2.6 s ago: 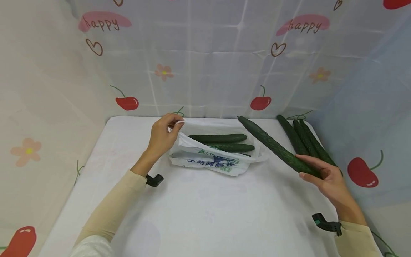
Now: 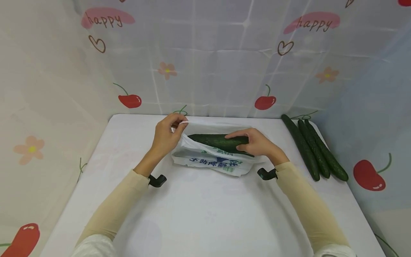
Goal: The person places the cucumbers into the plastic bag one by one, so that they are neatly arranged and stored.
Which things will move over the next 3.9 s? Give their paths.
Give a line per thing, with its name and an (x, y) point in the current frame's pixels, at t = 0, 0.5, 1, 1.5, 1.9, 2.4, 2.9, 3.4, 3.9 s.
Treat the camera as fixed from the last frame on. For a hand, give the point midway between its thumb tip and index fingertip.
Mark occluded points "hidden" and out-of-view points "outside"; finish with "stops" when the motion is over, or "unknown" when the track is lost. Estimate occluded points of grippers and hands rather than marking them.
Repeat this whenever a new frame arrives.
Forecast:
long dark green cucumber: (223, 143) (219, 139) (218, 136) (222, 139) stops
right hand: (234, 143) (237, 139) (239, 136) (244, 140) (257, 140) (301, 144) (318, 155) (312, 154) (304, 154)

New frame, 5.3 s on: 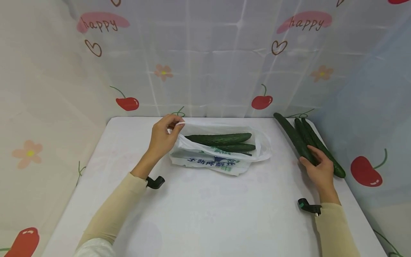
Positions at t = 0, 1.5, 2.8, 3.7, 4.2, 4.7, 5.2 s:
long dark green cucumber: (296, 140) (283, 140) (250, 148) (232, 149) (221, 149) stops
right hand: (306, 151) (302, 154) (276, 156) (252, 151) (235, 149) (229, 149) (235, 147)

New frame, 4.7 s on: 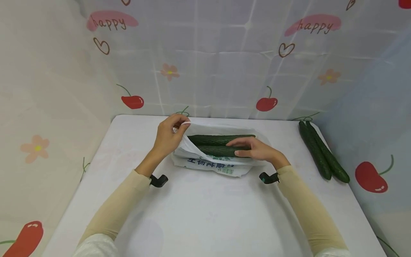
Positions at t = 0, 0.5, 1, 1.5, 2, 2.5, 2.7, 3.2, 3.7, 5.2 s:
long dark green cucumber: (315, 151) (315, 151) (315, 151) (315, 151) (313, 147) (312, 147) (310, 147) (311, 149) (310, 149) (300, 148)
right hand: (233, 150) (238, 149) (251, 147) (287, 145) (316, 153) (319, 159) (318, 159) (319, 160) (321, 158) (317, 163)

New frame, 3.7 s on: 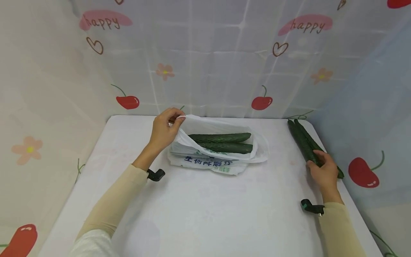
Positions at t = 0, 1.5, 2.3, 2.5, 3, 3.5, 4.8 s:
long dark green cucumber: (304, 146) (294, 146) (283, 149) (276, 149) (260, 147) (245, 144) (213, 134)
right hand: (315, 155) (311, 160) (303, 163) (296, 162) (280, 158) (265, 151) (227, 136)

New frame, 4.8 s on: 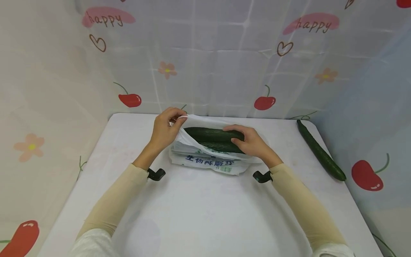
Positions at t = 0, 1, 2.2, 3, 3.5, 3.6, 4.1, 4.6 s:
right hand: (229, 136) (236, 131) (316, 143) (330, 159) stops

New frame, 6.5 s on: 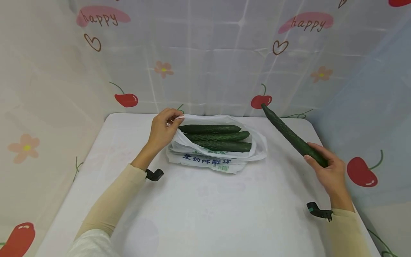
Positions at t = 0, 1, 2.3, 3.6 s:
long dark green cucumber: (294, 138) (259, 143) (219, 142) (213, 138)
right hand: (309, 150) (277, 151) (235, 143) (225, 137)

